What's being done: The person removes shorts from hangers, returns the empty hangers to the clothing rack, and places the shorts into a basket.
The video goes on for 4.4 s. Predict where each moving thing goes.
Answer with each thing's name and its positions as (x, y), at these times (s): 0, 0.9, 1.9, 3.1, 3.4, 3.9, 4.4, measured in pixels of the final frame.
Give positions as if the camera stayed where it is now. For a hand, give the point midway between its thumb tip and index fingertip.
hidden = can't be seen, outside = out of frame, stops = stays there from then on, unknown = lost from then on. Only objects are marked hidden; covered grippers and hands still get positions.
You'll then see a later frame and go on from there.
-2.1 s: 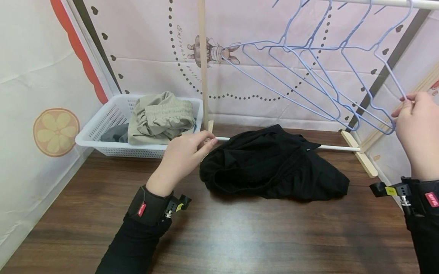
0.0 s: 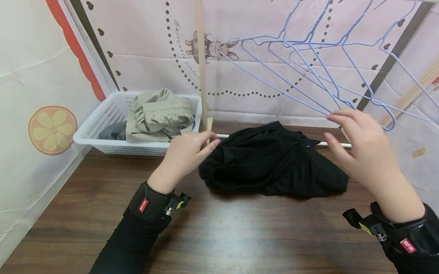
left hand: (209, 141) (213, 160) (210, 172) (206, 175) (205, 176) (208, 162) (206, 139)
right hand: (315, 124) (276, 158) (274, 169) (275, 172) (275, 172) (277, 170) (279, 168)

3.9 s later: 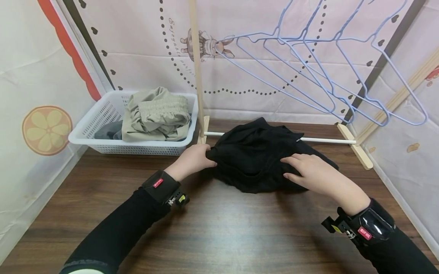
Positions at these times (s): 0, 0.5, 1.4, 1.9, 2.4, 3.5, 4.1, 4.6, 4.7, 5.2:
black shorts: (261, 157) (260, 154) (255, 149) (251, 141) (252, 129) (247, 142) (250, 148) (251, 151) stops
left hand: (204, 161) (203, 138) (206, 112) (212, 99) (217, 84) (211, 100) (212, 111) (224, 121) (226, 123) (229, 123)
right hand: (273, 167) (276, 165) (277, 164) (278, 163) (275, 162) (272, 160) stops

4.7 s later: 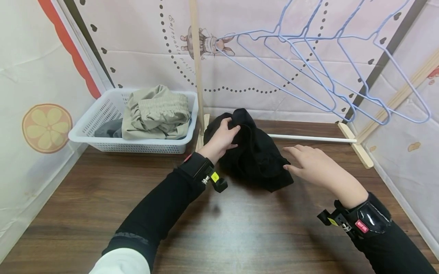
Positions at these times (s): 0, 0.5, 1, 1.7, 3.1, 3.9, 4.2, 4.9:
black shorts: (251, 150) (251, 151) (251, 151) (251, 150) (251, 159) (241, 150) (237, 141) (228, 127)
left hand: (226, 121) (229, 121) (230, 130) (245, 156) (239, 163) (228, 146) (222, 139) (209, 121)

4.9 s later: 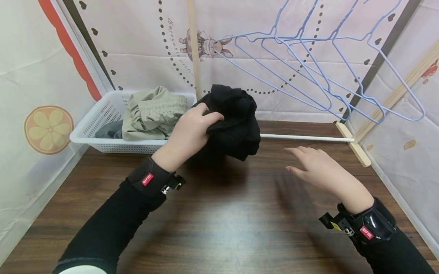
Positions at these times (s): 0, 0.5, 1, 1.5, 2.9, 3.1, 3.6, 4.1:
black shorts: (226, 126) (211, 105) (186, 87) (161, 71) (142, 100) (141, 101) (144, 107) (141, 105)
left hand: (208, 121) (192, 100) (167, 75) (135, 54) (112, 91) (113, 97) (116, 110) (111, 113)

